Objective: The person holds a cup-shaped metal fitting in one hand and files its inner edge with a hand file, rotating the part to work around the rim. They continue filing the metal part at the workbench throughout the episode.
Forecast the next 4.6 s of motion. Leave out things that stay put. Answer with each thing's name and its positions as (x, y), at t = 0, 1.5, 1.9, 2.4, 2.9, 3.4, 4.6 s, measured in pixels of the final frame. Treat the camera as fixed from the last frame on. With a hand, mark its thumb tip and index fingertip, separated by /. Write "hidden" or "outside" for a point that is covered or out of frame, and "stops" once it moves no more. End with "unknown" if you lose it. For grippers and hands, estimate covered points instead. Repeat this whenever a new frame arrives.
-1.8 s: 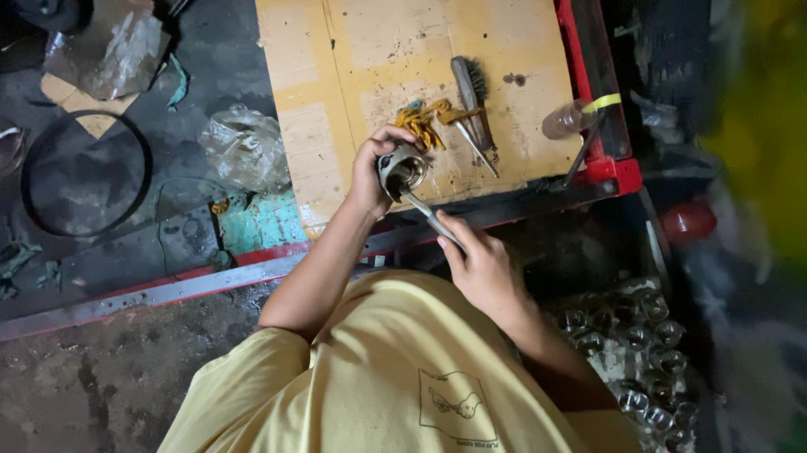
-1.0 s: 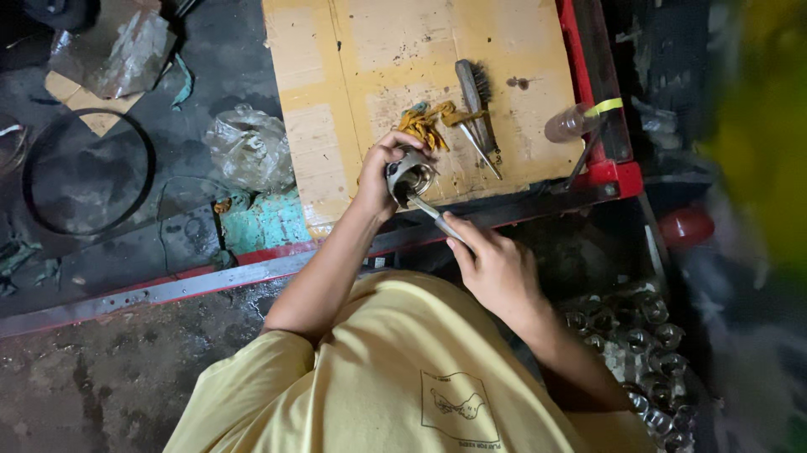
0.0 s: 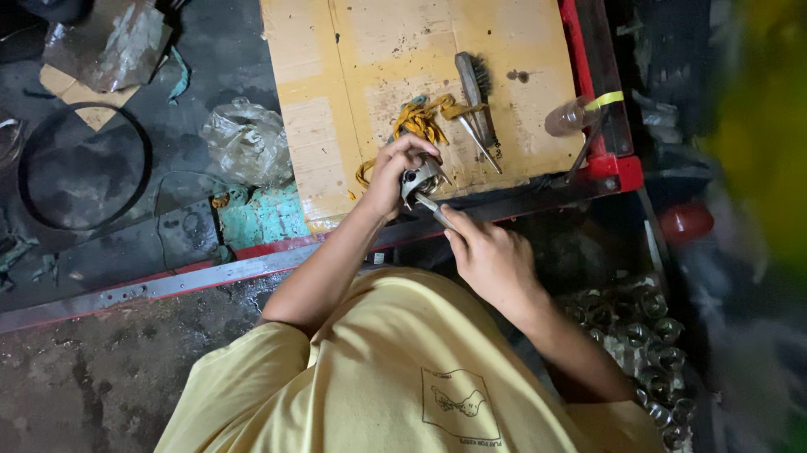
cup-shaped metal fitting: (421, 180) (413, 170) (416, 169) (417, 173) (423, 180) (456, 209) (513, 228)
hand file with dark handle: (444, 218) (446, 217) (444, 213) (444, 215) (449, 224) (473, 262) (522, 284)
left hand: (413, 161)/(430, 152) (401, 149)/(423, 140) (404, 146)/(426, 137) (407, 155)/(428, 143) (414, 164)/(435, 154) (454, 188)/(476, 191) (519, 207)/(536, 214)
right hand: (451, 236)/(447, 211) (451, 235)/(449, 210) (451, 233)/(449, 208) (453, 234)/(450, 208) (455, 243)/(452, 218) (474, 284)/(480, 261) (514, 300)/(527, 279)

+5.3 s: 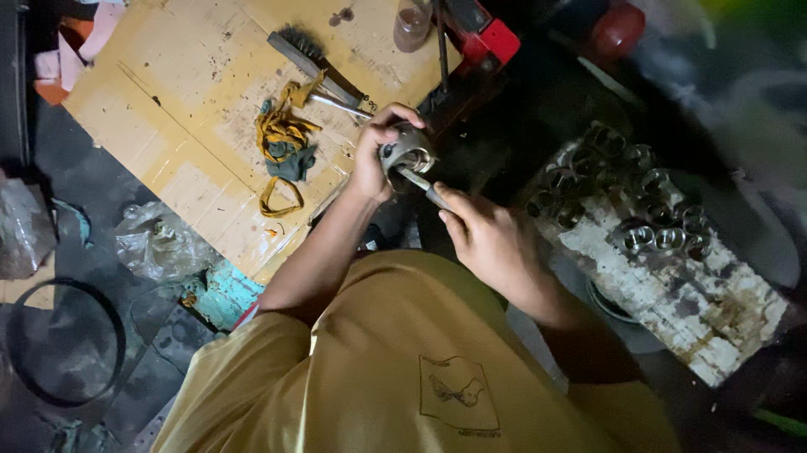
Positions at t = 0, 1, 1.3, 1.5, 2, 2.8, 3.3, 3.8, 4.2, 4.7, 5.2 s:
cup-shaped metal fitting: (407, 152) (339, 168) (330, 176) (327, 173) (308, 177) (297, 177) (294, 172) (297, 169) (300, 169) (301, 171) (303, 178)
hand file with dark handle: (434, 194) (376, 196) (363, 196) (356, 194) (366, 191) (374, 193) (360, 186) (376, 195) (378, 195) (379, 181) (371, 214)
left hand: (388, 131)/(414, 121) (316, 152)/(334, 137) (305, 161)/(321, 146) (304, 160)/(319, 148) (276, 162)/(293, 147) (264, 174)/(280, 141) (260, 171)/(276, 151) (267, 167)/(278, 151) (269, 166)/(280, 149) (269, 168)/(283, 151) (268, 172)/(286, 159)
right hand: (444, 217)/(438, 191) (387, 207)/(372, 187) (378, 209)/(362, 190) (368, 205)/(354, 189) (386, 203)/(366, 180) (396, 203)/(378, 179) (381, 201)/(364, 179) (395, 202)/(379, 182) (395, 206)/(379, 184) (403, 195)/(388, 169) (393, 224)/(374, 202)

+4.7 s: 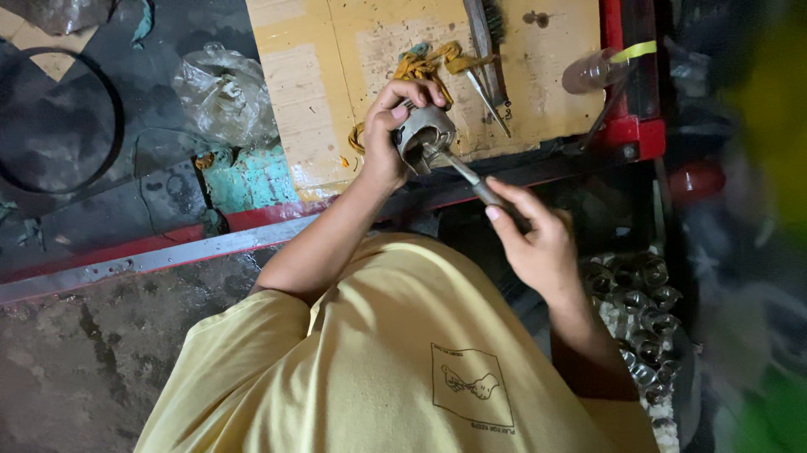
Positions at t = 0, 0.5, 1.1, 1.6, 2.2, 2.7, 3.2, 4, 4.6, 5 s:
cup-shaped metal fitting: (425, 133) (421, 140) (406, 139) (405, 144) (412, 150) (421, 156) (433, 163) (431, 148) (430, 142) (428, 150)
hand file with dark handle: (482, 187) (460, 212) (492, 183) (485, 185) (476, 200) (459, 204) (462, 199) (449, 180) (454, 177) (448, 181)
left hand: (402, 111)/(421, 104) (398, 114)/(418, 112) (393, 111)/(406, 107) (363, 110)/(399, 113) (387, 127)/(415, 115) (392, 133)/(424, 134) (388, 103)/(440, 139) (417, 110)/(423, 117) (408, 102)/(419, 111) (411, 99)/(428, 118)
right hand: (494, 213)/(497, 183) (473, 234)/(469, 204) (503, 213)/(511, 180) (492, 212)/(501, 179) (488, 227)/(492, 196) (474, 227)/(468, 200) (475, 223)/(462, 200) (461, 205)/(450, 181) stops

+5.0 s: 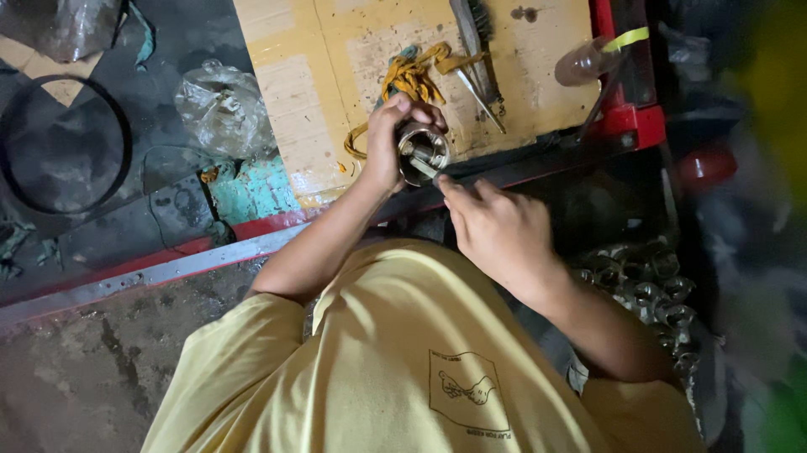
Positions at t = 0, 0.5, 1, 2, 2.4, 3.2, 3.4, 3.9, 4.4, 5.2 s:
cup-shaped metal fitting: (422, 151) (428, 153) (425, 143) (424, 145) (427, 130) (431, 151) (438, 145) (412, 146) (406, 125) (437, 137)
hand file with dark handle: (441, 180) (455, 190) (449, 175) (450, 182) (449, 171) (455, 188) (456, 179) (543, 180) (506, 170) (520, 182)
left hand: (402, 102)/(420, 119) (408, 97)/(429, 123) (397, 98)/(415, 110) (389, 105)/(408, 116) (401, 92)/(409, 101) (418, 99)/(434, 119) (417, 97)/(434, 114) (355, 91)/(400, 113) (366, 95)/(403, 62) (410, 106)/(454, 100)
right hand: (455, 203)/(445, 181) (463, 219)/(455, 190) (461, 198)/(458, 176) (454, 199)/(455, 180) (462, 188)/(462, 168) (457, 204)/(455, 188) (462, 199)/(461, 181) (555, 209)/(567, 176) (513, 201)/(524, 166) (530, 209)/(539, 180)

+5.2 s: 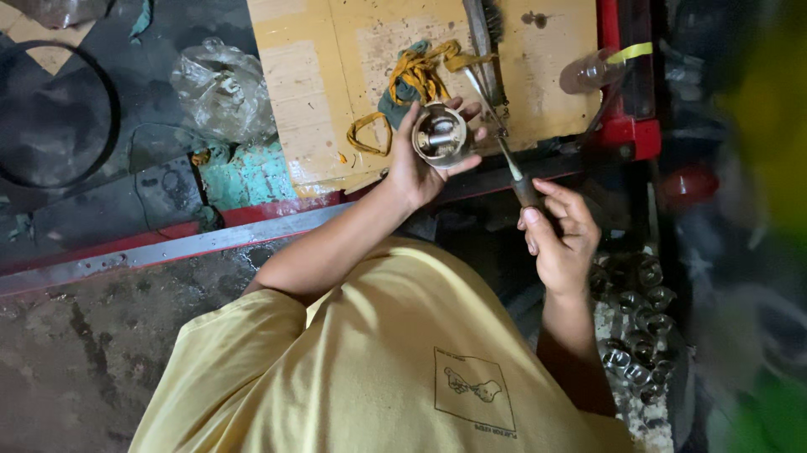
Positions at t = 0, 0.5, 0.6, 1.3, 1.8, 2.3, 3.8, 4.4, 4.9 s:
cup-shaped metal fitting: (441, 135) (437, 135) (440, 135) (441, 144) (442, 144) (443, 141) (428, 137) (421, 139) (433, 153)
hand file with dark handle: (521, 185) (500, 194) (499, 190) (480, 177) (477, 189) (467, 181) (450, 175) (449, 184) (456, 182)
left hand: (416, 102)/(461, 99) (421, 99)/(439, 102) (424, 99)/(441, 102) (432, 110)/(446, 111) (435, 112)/(448, 113) (439, 113)/(451, 113) (417, 107)/(430, 105) (412, 109)/(425, 110) (429, 123)/(441, 123)
right hand: (529, 212)/(539, 184) (507, 220)/(517, 189) (511, 219)/(517, 187) (499, 203)/(496, 176) (482, 209)/(479, 188) (484, 209)/(478, 184) (460, 202)/(454, 179) (459, 209)/(455, 185) (467, 207)/(461, 188)

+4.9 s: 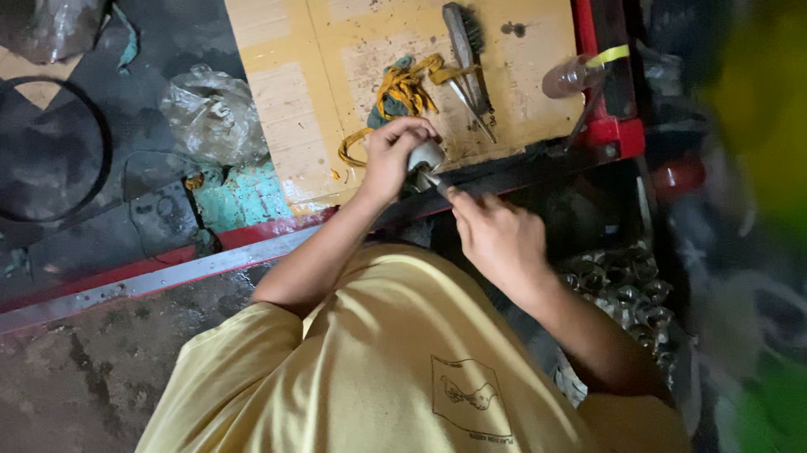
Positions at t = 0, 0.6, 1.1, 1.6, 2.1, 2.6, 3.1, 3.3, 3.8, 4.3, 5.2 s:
cup-shaped metal fitting: (424, 164) (429, 165) (422, 162) (423, 164) (425, 161) (431, 162) (431, 157) (432, 148) (422, 132) (422, 131) (441, 144)
hand file with dark handle: (448, 191) (451, 195) (447, 198) (448, 206) (447, 200) (458, 199) (457, 196) (452, 205) (468, 196) (453, 181) (499, 203)
left hand: (418, 134)/(430, 133) (427, 132)/(440, 133) (422, 130)/(435, 134) (422, 134)/(435, 136) (422, 132)/(436, 135) (434, 132)/(447, 134) (435, 128)/(447, 130) (430, 118)/(444, 121) (419, 100)/(432, 103) (413, 100)/(426, 100) (435, 109)/(459, 109)
right hand: (460, 214)/(453, 196) (475, 228)/(455, 201) (473, 233)/(451, 208) (474, 243)/(453, 217) (477, 242)/(452, 212) (484, 240)/(460, 209) (487, 237)/(463, 210) (478, 234)/(459, 213) (483, 221)/(476, 194) (468, 214)/(457, 183) (512, 233)/(513, 202)

